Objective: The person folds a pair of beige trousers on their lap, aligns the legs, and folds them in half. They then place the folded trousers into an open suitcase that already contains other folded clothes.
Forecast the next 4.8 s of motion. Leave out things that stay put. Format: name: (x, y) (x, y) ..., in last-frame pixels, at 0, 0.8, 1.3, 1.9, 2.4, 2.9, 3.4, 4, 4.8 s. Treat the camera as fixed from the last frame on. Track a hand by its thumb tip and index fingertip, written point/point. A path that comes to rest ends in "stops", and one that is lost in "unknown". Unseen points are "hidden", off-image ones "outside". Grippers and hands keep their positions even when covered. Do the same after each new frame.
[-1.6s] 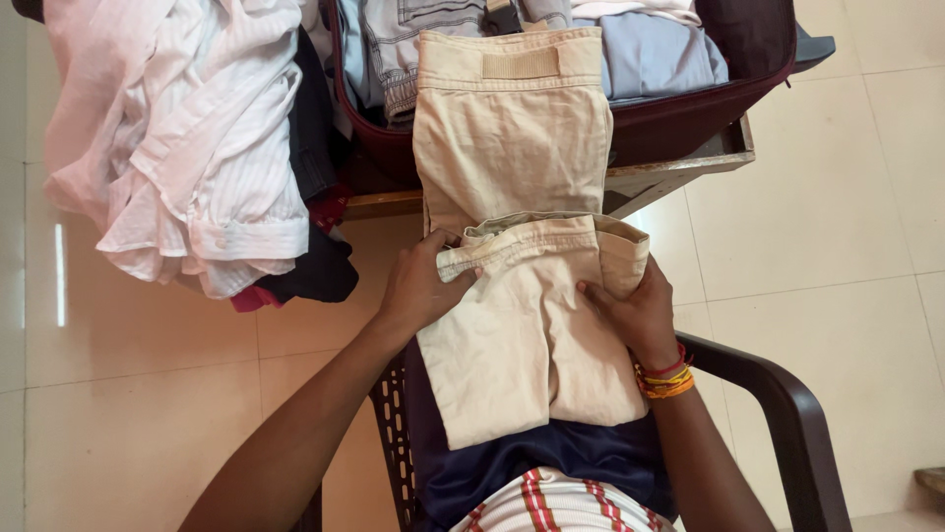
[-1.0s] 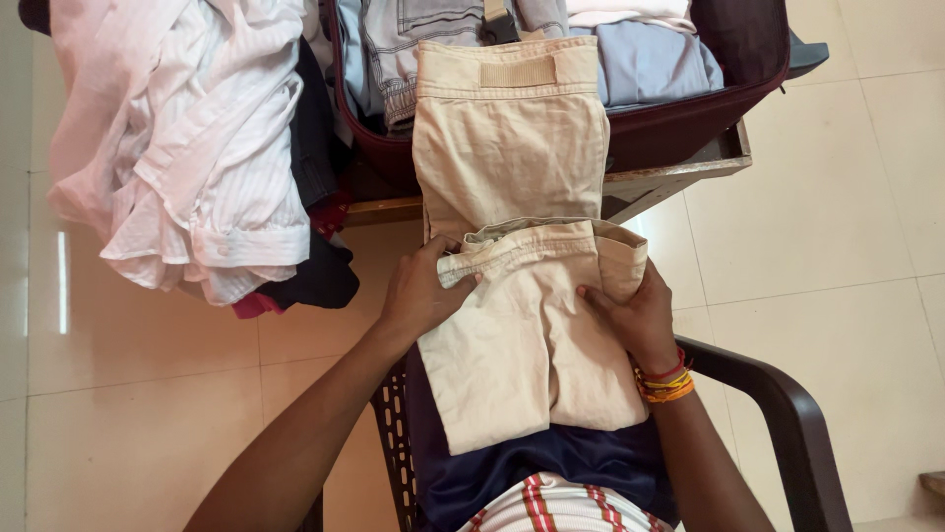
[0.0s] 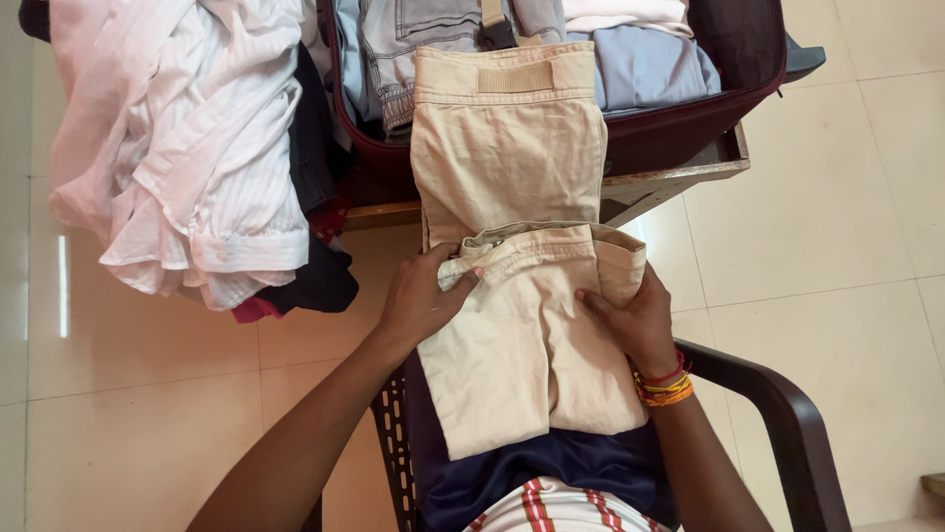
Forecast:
beige cargo trousers with side stripes: (523, 266) (521, 266) (516, 246) (529, 299) (526, 273) (524, 177) (521, 187) (509, 222) (521, 209)
left hand: (477, 277)/(460, 257) (481, 274)/(467, 252) (482, 331)/(474, 299) (442, 236)/(404, 220) (462, 229)/(448, 199) (456, 117)/(398, 64) (489, 343)/(459, 278) (482, 498)/(519, 482) (442, 227)/(409, 192)
right hand: (579, 291)/(607, 253) (579, 288)/(609, 248) (606, 282)/(608, 254) (600, 241)/(613, 196) (570, 170)/(573, 146) unknown

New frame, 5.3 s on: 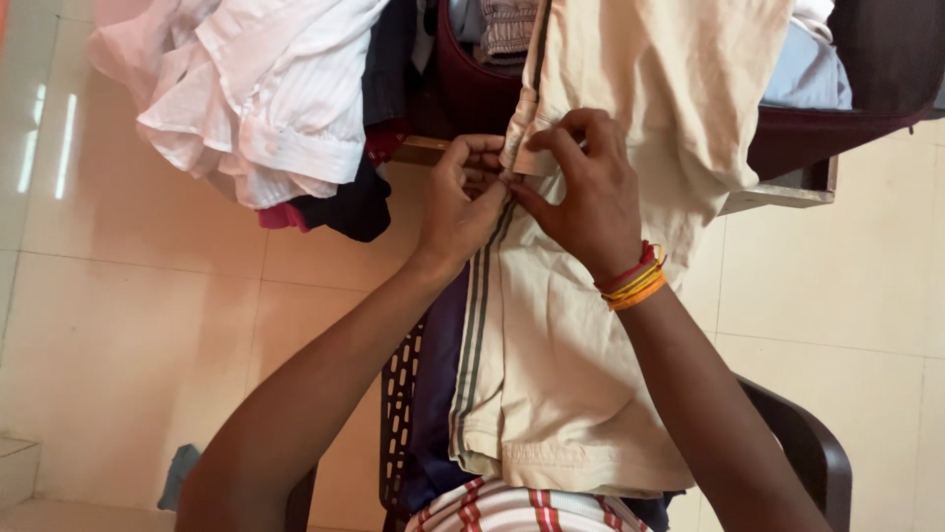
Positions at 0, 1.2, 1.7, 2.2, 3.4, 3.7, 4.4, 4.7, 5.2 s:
beige cargo trousers with side stripes: (650, 192) (615, 221) (627, 201) (632, 163) (609, 173) (608, 162) (598, 187) stops
left hand: (507, 180)/(501, 143) (496, 162)/(486, 149) (562, 194)/(534, 161) (593, 254)/(622, 190) outside outside (491, 234)/(478, 235) (471, 294)/(470, 284) (485, 364)/(506, 372)
right hand: (517, 186)/(534, 145) (620, 174)/(629, 138) (713, 174)/(776, 147) (646, 138)/(661, 118) (935, 53)/(939, 34) (864, 73)/(908, 42) (632, 318)/(658, 293) (704, 340)/(676, 321) (644, 408)/(670, 332)

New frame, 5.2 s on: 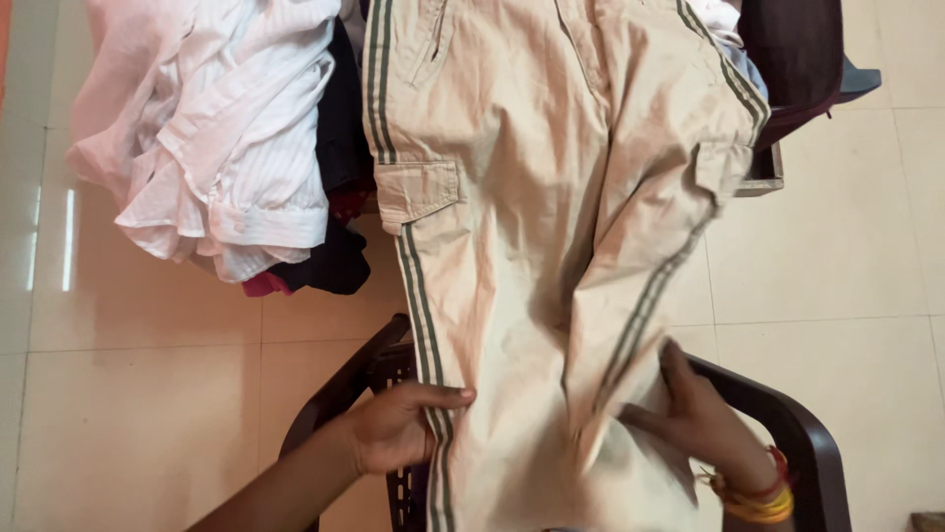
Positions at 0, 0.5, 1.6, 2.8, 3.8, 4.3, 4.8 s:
beige cargo trousers with side stripes: (549, 214) (549, 223) (540, 229) (525, 218) stops
left hand: (466, 396)/(492, 400) (488, 392)/(428, 387) (538, 391)/(510, 389) (590, 262)/(578, 256) (597, 273)/(578, 254) (592, 272)/(587, 267) (593, 274)/(588, 269)
right hand: (628, 415)/(643, 337) (634, 381)/(692, 298) (667, 242)/(724, 222) (619, 276)/(652, 226) (607, 276)/(610, 265) stops

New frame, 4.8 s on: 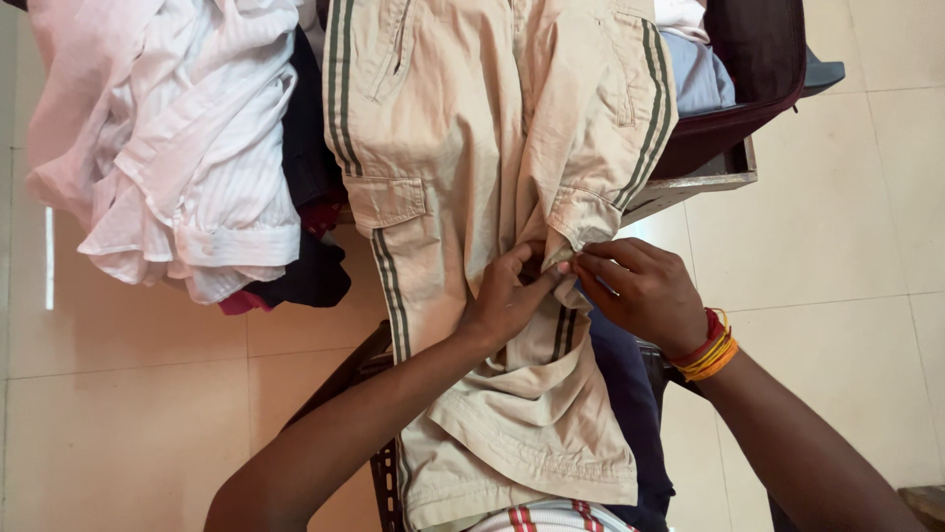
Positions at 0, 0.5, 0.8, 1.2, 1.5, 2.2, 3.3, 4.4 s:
right hand: (580, 274)/(582, 261) (579, 275)/(581, 260) (576, 276)/(580, 262) (577, 277)/(580, 261) (578, 275)/(581, 260) (586, 269)/(591, 261) (587, 264)/(595, 256) (701, 191)/(710, 192)

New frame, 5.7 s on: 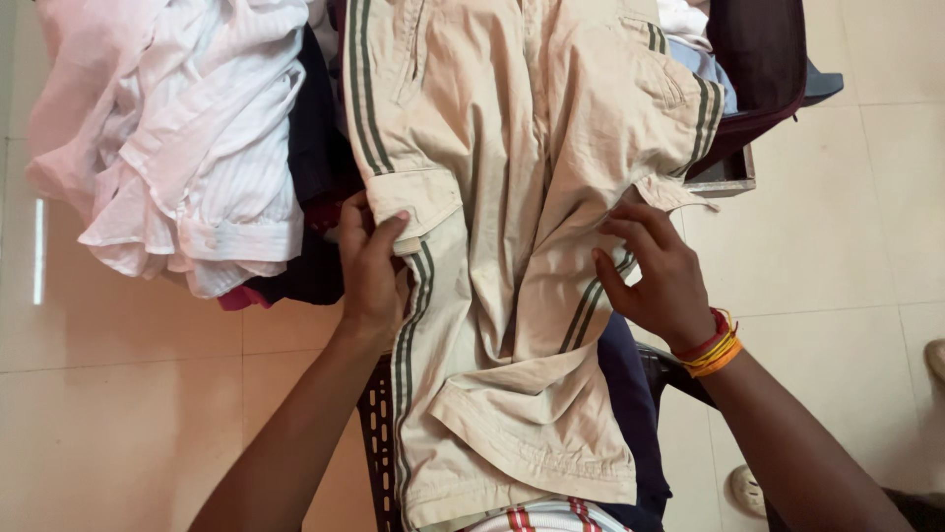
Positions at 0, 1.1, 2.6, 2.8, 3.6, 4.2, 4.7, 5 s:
beige cargo trousers with side stripes: (520, 222) (530, 191) (539, 204) (540, 218) stops
left hand: (402, 217)/(388, 188) (505, 258)/(492, 224) (503, 268)/(468, 208) (494, 271)/(465, 218) (493, 271)/(470, 222) (489, 267)/(469, 228) stops
right hand: (600, 252)/(609, 229) (521, 274)/(522, 231) (520, 269)/(510, 251) (519, 274)/(509, 256) (514, 276)/(507, 254) (514, 274)/(500, 257) stops

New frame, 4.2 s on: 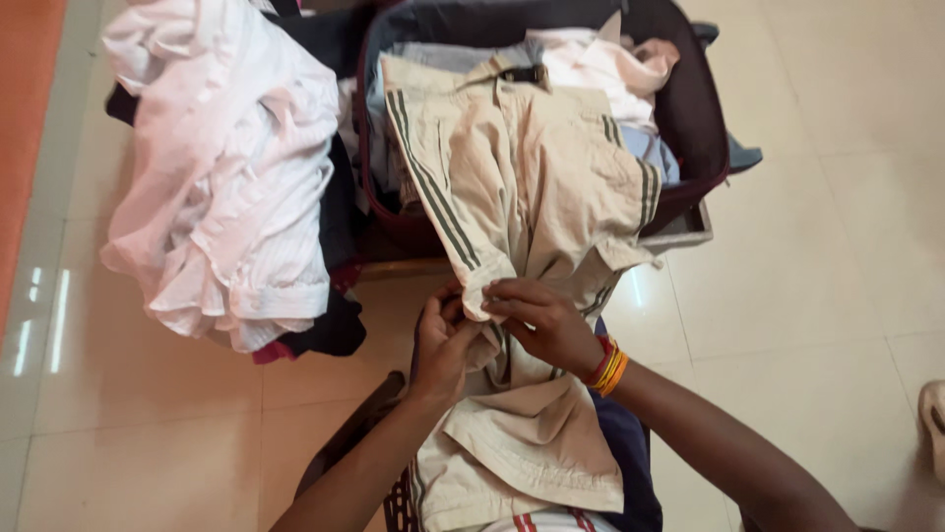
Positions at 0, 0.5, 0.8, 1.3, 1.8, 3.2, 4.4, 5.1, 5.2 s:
beige cargo trousers with side stripes: (521, 266) (520, 270) (520, 271) (519, 270) (520, 272) (524, 280) (526, 288) stops
left hand: (481, 317)/(464, 286) (480, 316)/(464, 287) (480, 315)/(464, 288) (480, 316)/(464, 289) (480, 318)/(463, 291) (481, 336)/(464, 306) stops
right hand: (501, 321)/(488, 309) (500, 322)/(487, 309) (499, 322)/(485, 309) (499, 321)/(485, 309) (499, 323)/(486, 310) (500, 346)/(487, 332) (502, 345)/(487, 329) stops

